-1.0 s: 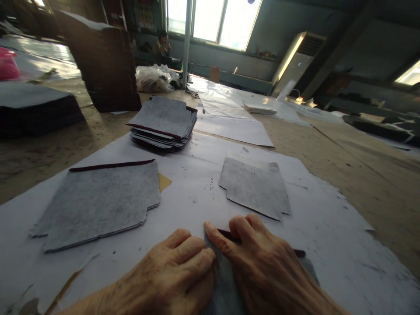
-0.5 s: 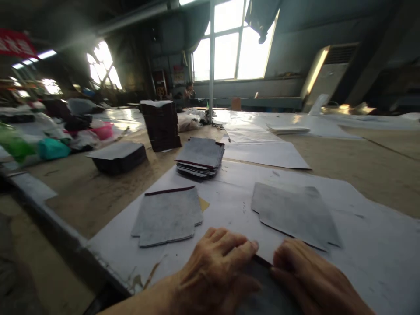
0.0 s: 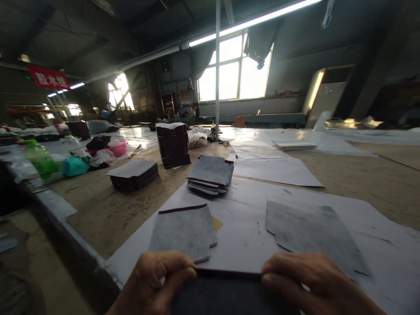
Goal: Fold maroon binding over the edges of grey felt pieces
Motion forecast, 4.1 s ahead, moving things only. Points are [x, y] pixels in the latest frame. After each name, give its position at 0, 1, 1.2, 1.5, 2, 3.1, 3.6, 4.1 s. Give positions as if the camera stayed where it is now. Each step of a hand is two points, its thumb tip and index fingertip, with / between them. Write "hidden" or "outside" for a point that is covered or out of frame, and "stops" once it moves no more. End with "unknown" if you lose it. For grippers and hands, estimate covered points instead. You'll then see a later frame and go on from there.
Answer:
grey felt piece with maroon edge: [226, 295] [175, 240] [183, 236] [200, 237] hidden [198, 258] [201, 262] [201, 264]
grey felt piece with maroon edge: [312, 232] [312, 232] [312, 232] [312, 232] [310, 229] [318, 229] [318, 239] [318, 239]
left hand: [191, 268]/[193, 278] [169, 210]/[170, 211] unknown

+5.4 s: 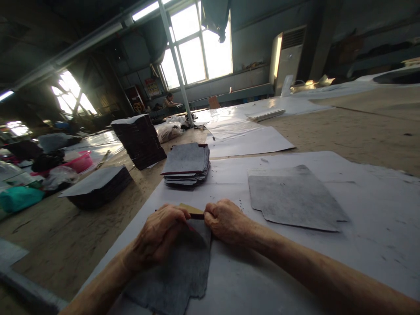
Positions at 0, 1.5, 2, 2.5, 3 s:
grey felt piece with maroon edge: [177, 265] [169, 261] [168, 261] [168, 238] [179, 234]
left hand: [177, 223]/[184, 224] [160, 212]/[161, 215] [158, 213]/[162, 207] [159, 213]/[164, 209] [189, 221]/[193, 206]
right hand: [207, 213]/[207, 222] [202, 217]/[203, 223] [202, 218]/[203, 222] [217, 208]/[214, 210] [299, 220]/[277, 211]

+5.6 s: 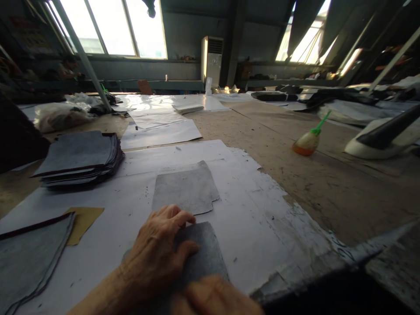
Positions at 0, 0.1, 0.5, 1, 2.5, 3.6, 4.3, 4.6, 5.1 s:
grey felt piece with maroon edge: [190, 262] [190, 275] [193, 272] [192, 271] [174, 275] [155, 267] [141, 261] [141, 263] [142, 255]
left hand: [190, 240]/[195, 226] [191, 239]/[199, 226] [194, 235]/[206, 227] [190, 232]/[214, 229] [175, 229]/[192, 229] [153, 226]/[171, 225] [138, 221]/[157, 221] [141, 223]/[157, 225] [120, 258]/[142, 247]

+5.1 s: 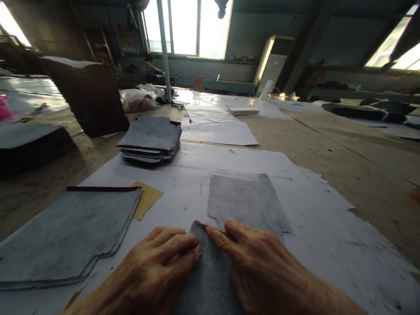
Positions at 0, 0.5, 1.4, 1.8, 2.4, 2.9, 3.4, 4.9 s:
grey felt piece with maroon edge: [215, 278] [209, 275] [216, 291] [226, 302] [217, 288] [56, 310] [90, 227] [125, 206]
grey felt piece with maroon edge: [247, 202] [247, 202] [247, 202] [247, 202] [247, 202] [247, 202] [247, 202] [255, 198]
left hand: [186, 265]/[205, 261] [194, 270]/[205, 261] [182, 275]/[207, 264] [183, 266]/[203, 227] [201, 258]/[212, 227] [17, 231]/[47, 236] [75, 184]/[79, 185] [138, 214]/[151, 202]
right hand: [238, 266]/[205, 230] [238, 264]/[199, 227] [240, 241]/[214, 230] [281, 272]/[249, 249] unknown

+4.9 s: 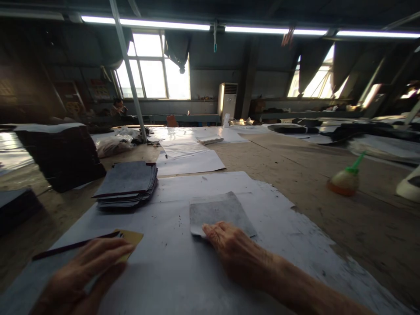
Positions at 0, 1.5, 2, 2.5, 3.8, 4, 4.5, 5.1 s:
grey felt piece with maroon edge: [220, 216] hidden hidden [228, 289] [244, 304] [245, 309] [237, 308] [241, 310]

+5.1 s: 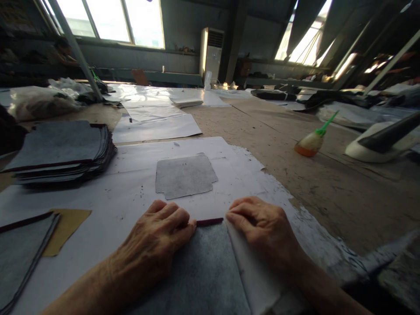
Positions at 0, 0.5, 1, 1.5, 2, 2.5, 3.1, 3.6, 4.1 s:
grey felt piece with maroon edge: [200, 271] [183, 274] [171, 277] [157, 272] [154, 272] [154, 270] [149, 272] [150, 274] outside
left hand: [185, 228]/[201, 228] [173, 228]/[191, 226] [162, 231]/[181, 229] [137, 230]/[158, 232] [134, 236]/[152, 242] [109, 288]/[141, 262] [103, 284]/[140, 259] [118, 280]/[136, 242] outside
right hand: [235, 212]/[229, 217] [212, 238]/[195, 236] [199, 238]/[186, 230] [183, 235]/[168, 231] [166, 236]/[157, 242] [169, 236]/[147, 242] [161, 237]/[133, 236] [168, 225]/[166, 230] [90, 253]/[114, 269]

